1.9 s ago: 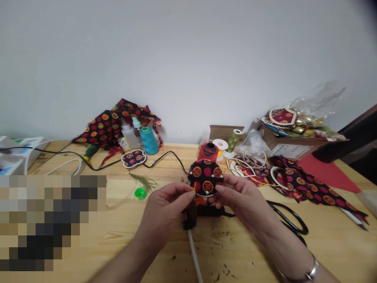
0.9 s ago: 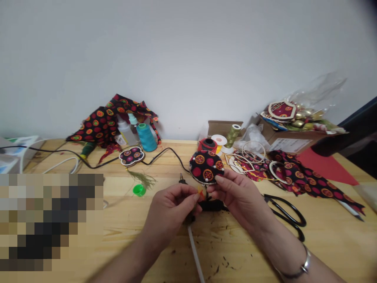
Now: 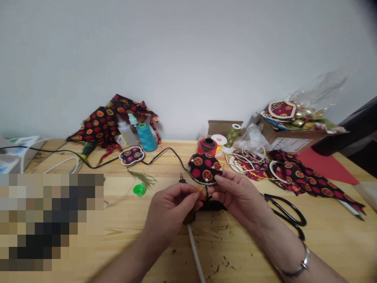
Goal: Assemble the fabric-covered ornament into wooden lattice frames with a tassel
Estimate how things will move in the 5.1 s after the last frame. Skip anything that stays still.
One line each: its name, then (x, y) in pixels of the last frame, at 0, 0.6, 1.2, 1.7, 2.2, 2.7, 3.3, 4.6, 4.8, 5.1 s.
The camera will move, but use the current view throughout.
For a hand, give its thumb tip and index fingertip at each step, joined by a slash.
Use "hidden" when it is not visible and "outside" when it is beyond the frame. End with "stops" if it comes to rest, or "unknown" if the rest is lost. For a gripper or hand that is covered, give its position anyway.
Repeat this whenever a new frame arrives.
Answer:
round black patterned fabric ornament in wooden frame: (205, 169) (204, 169) (206, 167) (207, 166) (201, 172) (200, 175) (195, 170) (184, 162) (182, 161) (178, 158)
large black scissors: (284, 212) (284, 212) (284, 212) (284, 212) (284, 212) (284, 212) (284, 212) (220, 226) (211, 228) (207, 220)
olive green tassel with yellow loop: (200, 193) (200, 190) (199, 190) (187, 184) (181, 223) (180, 222) (175, 216) (171, 212) (169, 212) (167, 209)
left hand: (200, 193)/(201, 192) (205, 194)/(204, 185) (199, 190)/(201, 191) (192, 184)/(191, 186) (193, 181)/(188, 192) (195, 186)/(193, 195) (190, 181)/(188, 189) (181, 178)/(179, 185) (180, 176)/(177, 183) (176, 175)/(171, 186)
right hand: (214, 177)/(210, 175) (212, 178)/(209, 176) (214, 178)/(211, 175) (214, 178)/(212, 173) (210, 183)/(206, 177) (210, 185)/(205, 176) (228, 169)/(223, 173) unknown

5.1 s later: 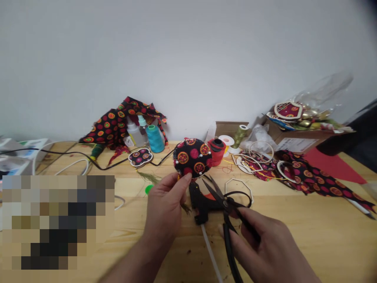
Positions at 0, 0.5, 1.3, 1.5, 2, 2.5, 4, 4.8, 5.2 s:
large black scissors: (230, 216) (228, 215) (228, 215) (230, 216) (229, 216) (235, 225) (229, 216) (229, 206) (229, 217)
left hand: (192, 174)/(188, 184) (191, 174)/(189, 185) (193, 176)/(188, 195) (193, 178)/(189, 195) (192, 178)/(189, 199) (191, 178)/(187, 199) (192, 178)/(196, 180) (190, 179)/(195, 174) (189, 179)/(194, 173)
right hand: (225, 226)/(231, 232) (222, 221)/(226, 226) (226, 222)/(230, 229) (226, 220)/(232, 232) (225, 217)/(232, 224) (218, 217)/(230, 236) (222, 214)/(230, 223) (223, 206)/(231, 207) (216, 211)/(225, 223)

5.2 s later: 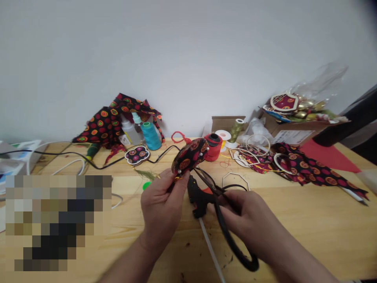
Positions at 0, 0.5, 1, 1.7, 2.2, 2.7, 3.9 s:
round black patterned fabric ornament in wooden frame: (190, 156) (188, 156) (185, 155) (181, 154) (185, 156) (209, 176) (214, 188)
large black scissors: (224, 209) (225, 212) (218, 201) (227, 221) (229, 215) (250, 197) (251, 171)
olive green tassel with yellow loop: hidden hidden hidden (184, 204) (187, 209) (188, 227) hidden
left hand: (184, 174)/(189, 168) (183, 174)/(189, 168) (182, 172)/(187, 166) (184, 167)/(183, 171) (183, 170)/(183, 173) (197, 180)/(197, 186) (193, 169)/(192, 180)
right hand: (212, 205)/(222, 216) (208, 204)/(216, 218) (209, 199)/(215, 206) (218, 213)/(227, 224) (220, 208)/(226, 213) (232, 192)/(233, 178) (225, 177)/(232, 168)

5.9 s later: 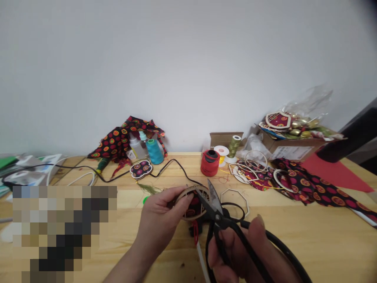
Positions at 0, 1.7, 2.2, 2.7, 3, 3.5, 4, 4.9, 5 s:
round black patterned fabric ornament in wooden frame: (193, 202) (195, 197) (195, 198) (189, 200) (202, 209) (204, 207) (207, 191) (202, 194) (202, 194)
large black scissors: (227, 230) hidden (223, 238) (241, 226) (256, 215) (255, 213) (254, 206) (247, 210) (247, 210)
olive green tassel with yellow loop: hidden hidden hidden hidden hidden hidden (187, 271) (198, 269) (198, 269)
left hand: (195, 194)/(197, 191) (185, 208)/(194, 198) (185, 210)/(192, 200) (178, 226)/(195, 207) (190, 239)/(212, 220) (192, 230)/(209, 212) (193, 214)/(198, 214) (205, 211)/(207, 215) (205, 211)/(207, 215)

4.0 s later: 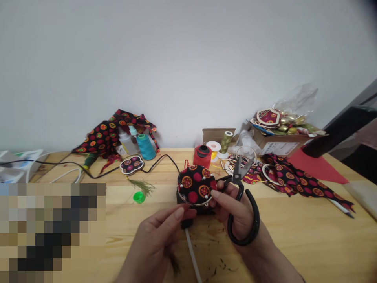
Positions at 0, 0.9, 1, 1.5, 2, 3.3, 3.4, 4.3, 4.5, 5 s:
round black patterned fabric ornament in wooden frame: (196, 185) (191, 188) (191, 188) (187, 188) (167, 175) (170, 178) (171, 178) (168, 175) stops
large black scissors: (240, 198) (233, 201) (233, 202) (233, 201) hidden (209, 236) (202, 236) (206, 238) (207, 238) (210, 234)
olive green tassel with yellow loop: (174, 262) (184, 258) (184, 259) (180, 254) (164, 233) (162, 226) (163, 226) (166, 231) (170, 238) (167, 234)
left hand: (182, 208)/(188, 208) (194, 204)/(196, 208) (193, 204)/(196, 207) (188, 201)/(188, 207) (173, 189)/(170, 195) (173, 193)/(173, 200) (174, 192)/(173, 201) (173, 189)/(172, 197) stops
right hand: (212, 190)/(219, 188) (204, 195)/(210, 190) (203, 195)/(210, 191) (208, 195)/(210, 193) unknown

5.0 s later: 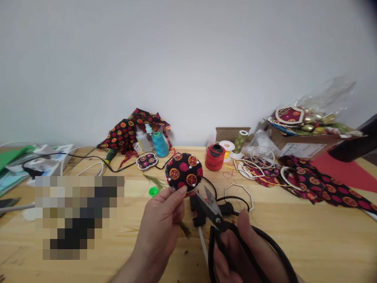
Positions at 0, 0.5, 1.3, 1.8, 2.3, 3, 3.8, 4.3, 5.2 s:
large black scissors: (227, 234) (228, 234) (229, 232) (229, 230) (220, 237) (223, 235) (218, 242) (228, 240) (220, 239)
olive green tassel with yellow loop: (185, 230) (183, 226) hidden hidden (182, 215) (183, 213) (190, 234) (188, 229) (183, 217)
left hand: (191, 187)/(187, 195) (190, 186)/(186, 194) (187, 192)/(188, 186) (187, 191)/(186, 197) (185, 187)/(186, 190) (188, 187)/(186, 195) (190, 187)/(189, 196) (192, 187)/(190, 193) (188, 188)/(187, 188)
right hand: (234, 207)/(223, 272) (233, 205)/(225, 273) (231, 204)/(224, 274) (235, 200)/(232, 265) (232, 211)/(214, 273) (235, 209)/(217, 272) (225, 266)/(215, 260) (239, 215)/(221, 277) (229, 224)/(211, 275)

